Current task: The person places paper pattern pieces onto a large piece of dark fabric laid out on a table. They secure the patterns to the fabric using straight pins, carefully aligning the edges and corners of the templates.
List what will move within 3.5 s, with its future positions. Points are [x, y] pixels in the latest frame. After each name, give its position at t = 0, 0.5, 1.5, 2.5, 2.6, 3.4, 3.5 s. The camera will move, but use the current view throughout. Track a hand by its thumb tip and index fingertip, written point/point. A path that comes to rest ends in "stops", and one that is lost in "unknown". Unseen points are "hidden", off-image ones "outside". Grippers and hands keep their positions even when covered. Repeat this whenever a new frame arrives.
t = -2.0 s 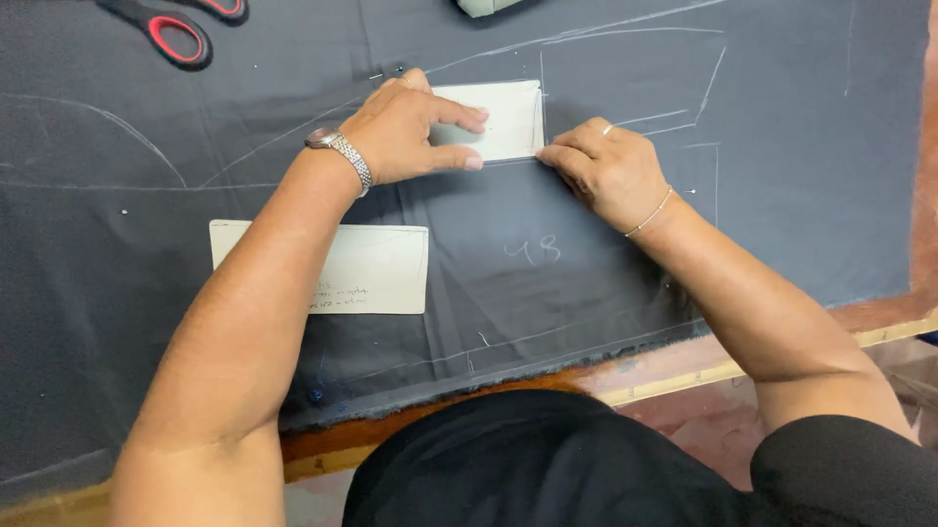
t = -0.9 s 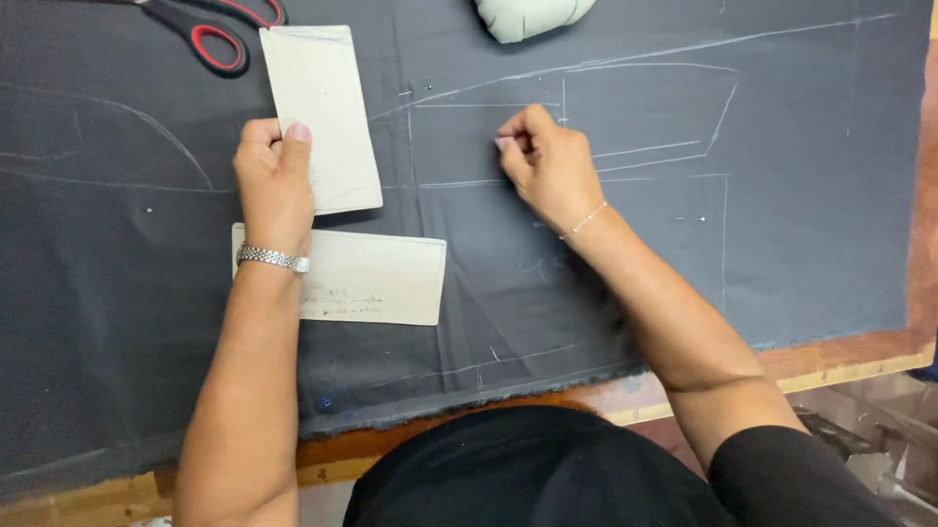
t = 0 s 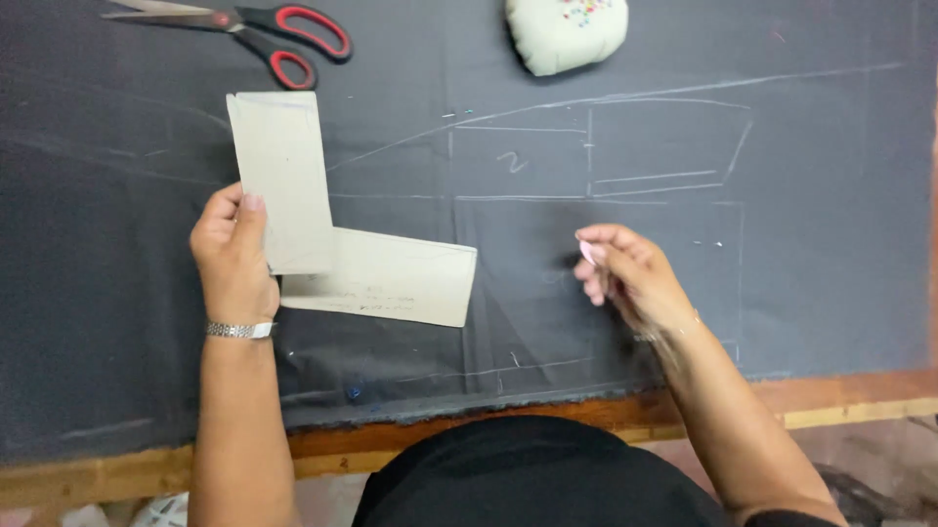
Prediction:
smaller cream pattern card: [281, 183] [182, 318] [500, 373] [495, 369] [479, 381] [491, 353] [481, 342]
larger cream pattern card: [375, 277] [375, 277] [366, 263] [333, 246] [374, 289] [485, 342] [468, 328]
pink tailor's chalk: [589, 252] [557, 345] hidden hidden hidden hidden hidden
left hand: [253, 192]/[258, 182] [110, 354]/[114, 334] [378, 321]/[378, 258] [315, 290]/[316, 319] [361, 329]/[371, 334] [490, 437]/[464, 391] [470, 423]/[448, 382]
right hand: [592, 249]/[582, 237] [550, 327]/[531, 326] [567, 406]/[568, 429] [578, 409]/[567, 415] [567, 428]/[567, 440] [529, 403]/[522, 336] [520, 408]/[512, 341]

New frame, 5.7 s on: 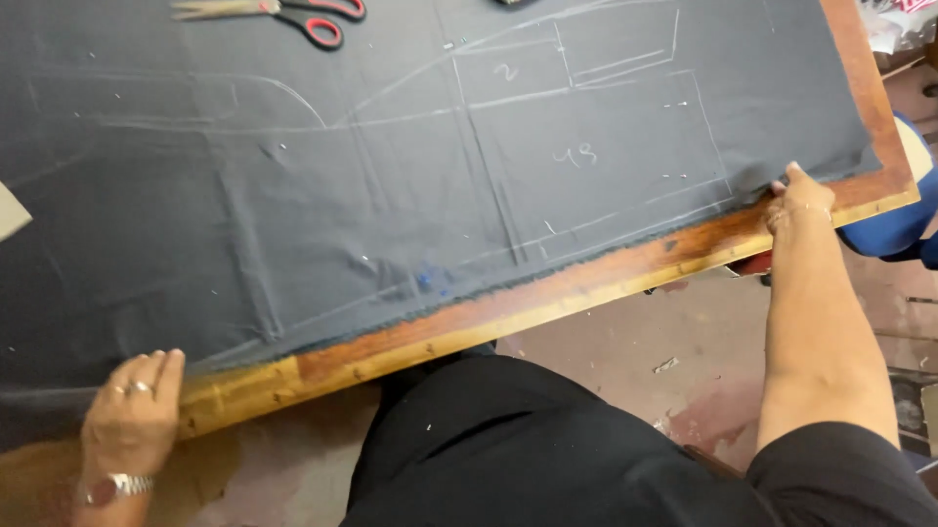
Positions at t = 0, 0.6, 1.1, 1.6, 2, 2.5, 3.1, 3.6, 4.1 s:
large dark fabric with chalk lines: [425, 132] [420, 124] [407, 97] [400, 71] [392, 78] [392, 78] [392, 78] [376, 71] [381, 66]
left hand: [162, 369]/[173, 358] [137, 401]/[152, 379] [169, 377]/[175, 377] [205, 268]/[188, 255] [323, 74]/[287, 26] outside outside outside outside
right hand: [791, 166]/[786, 185] [769, 178]/[784, 197] [751, 186]/[747, 168] [662, 63]/[659, 46] outside outside outside outside outside

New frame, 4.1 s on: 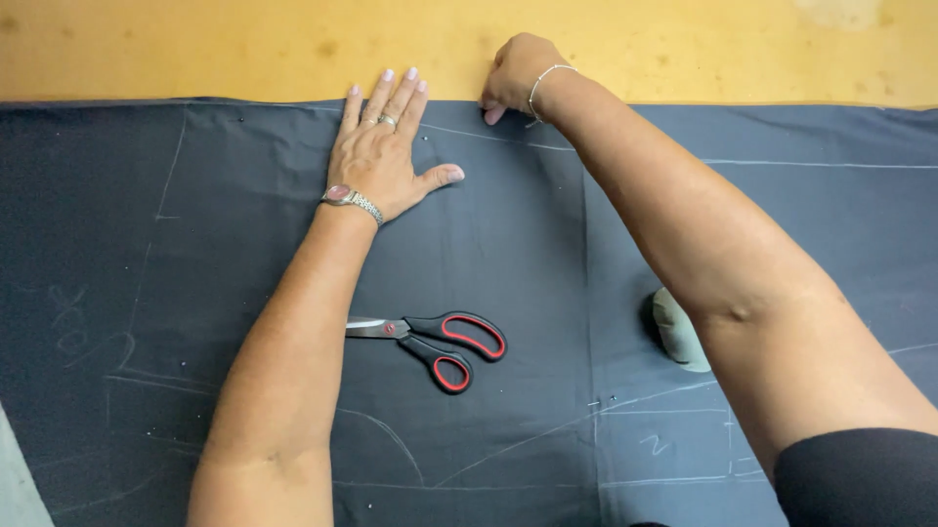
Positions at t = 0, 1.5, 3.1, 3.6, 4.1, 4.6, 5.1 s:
smaller cream pattern card: hidden hidden outside [443, 351] [552, 331] stops
larger cream pattern card: [15, 483] hidden outside [453, 342] [562, 332] stops
large dark fabric with chalk lines: [506, 322] [628, 311] stops
left hand: [461, 169]/[423, 83] [591, 213]/[585, 126] [57, 448]/outside [411, 445]/[426, 394] [635, 228]/[646, 184] [690, 191]/[694, 129] [690, 193]/[698, 128]
right hand: [496, 116]/[490, 102] [601, 111]/[643, 133] unknown

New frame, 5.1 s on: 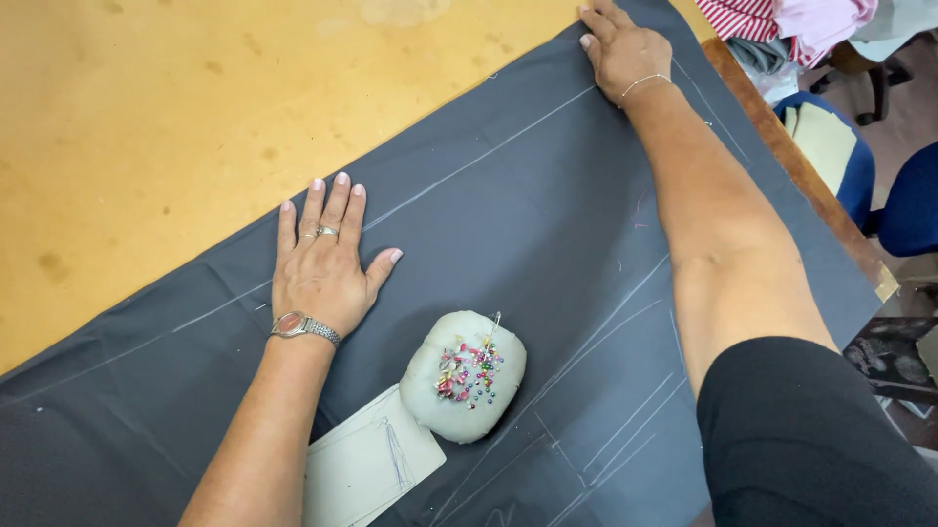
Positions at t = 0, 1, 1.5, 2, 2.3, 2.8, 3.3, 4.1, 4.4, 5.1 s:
smaller cream pattern card: [352, 471] [352, 471] [352, 471] [352, 471] [352, 471] [352, 471] [352, 471] [330, 447] outside outside
larger cream pattern card: [366, 461] [366, 461] [366, 461] [366, 461] [366, 461] [366, 461] [366, 461] [341, 452] [341, 524] [600, 335]
pink tailor's chalk: hidden hidden hidden hidden hidden [702, 378] [742, 403] [802, 443] [790, 423] hidden
left hand: [395, 251]/[359, 188] [400, 252]/[356, 184] [402, 256]/[358, 188] [403, 253]/[358, 186] [402, 252]/[359, 187] outside outside [352, 498]/[314, 453] outside [711, 444]/[709, 390]
right hand: [588, 38]/[583, 7] [623, 7]/[645, 7] [473, 191]/[449, 181] [516, 132]/[496, 106] [591, 44]/[590, 10] [703, 374]/[692, 354] outside [803, 448]/[780, 431] [797, 424]/[774, 421] [670, 266]/[640, 260]

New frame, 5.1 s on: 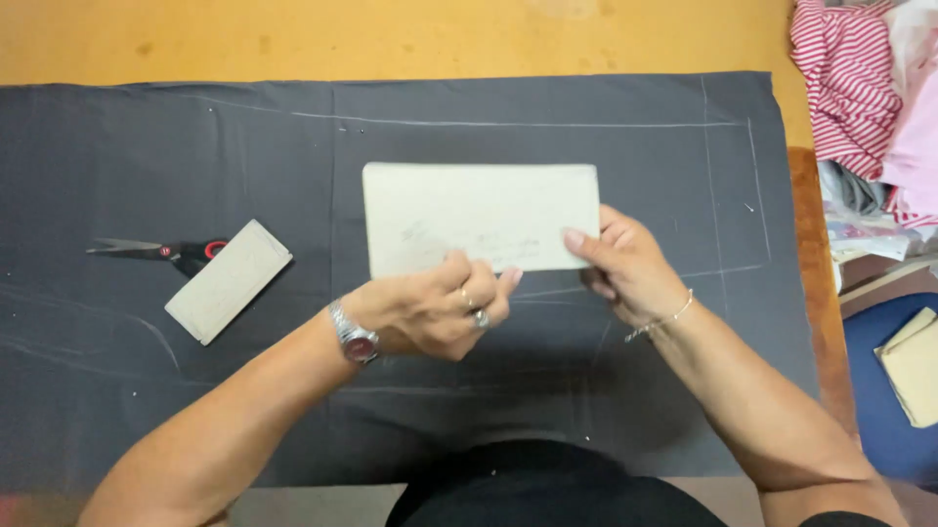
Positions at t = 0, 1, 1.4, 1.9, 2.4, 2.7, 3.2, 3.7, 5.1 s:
larger cream pattern card: [481, 220] [456, 73] [448, 71] [476, 85] [460, 81] [451, 81] [443, 78] [498, 19] [440, 81]
left hand: [482, 295]/[507, 270] [366, 50]/[386, 41] [387, 73]/[384, 61] [366, 98]/[356, 70] [403, 122]/[403, 107] [382, 109]/[393, 108] [372, 100]/[383, 106] [393, 112]/[365, 66] [399, 113]/[383, 108]
right hand: [571, 229]/[561, 220] [527, 65]/[523, 59] [537, 64]/[545, 54] [537, 92]/[539, 86] [526, 89]/[529, 82] [519, 90]/[522, 82] [511, 86]/[515, 77] [551, 37]/[558, 30] [508, 91]/[523, 75]

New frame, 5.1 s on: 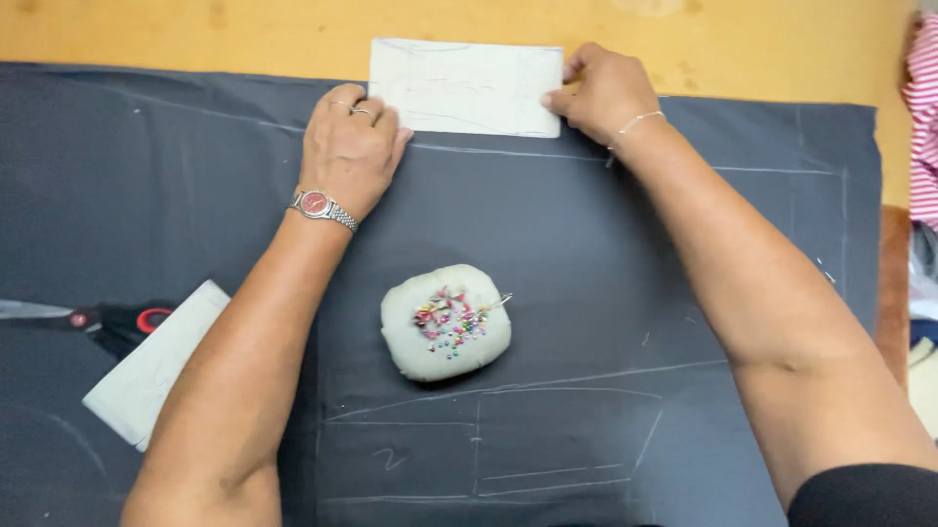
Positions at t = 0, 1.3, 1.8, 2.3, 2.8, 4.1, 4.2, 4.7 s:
pink tailor's chalk: hidden [633, 114] [622, 107] [560, 97] [577, 139] hidden hidden [495, 88]
left hand: [409, 130]/[389, 122] [507, 146]/[501, 122] [520, 187]/[525, 121] [525, 196]/[530, 125] [521, 171]/[520, 125] [562, 49]/[505, 121] [557, 60]/[499, 117] [503, 170]/[470, 98]
right hand: [551, 103]/[571, 83] [633, 120]/[640, 92] [614, 113]/[608, 101] [568, 100]/[565, 98] [575, 134]/[579, 136] [382, 132]/[411, 105] [393, 133]/[402, 103] [497, 92]/[486, 80]

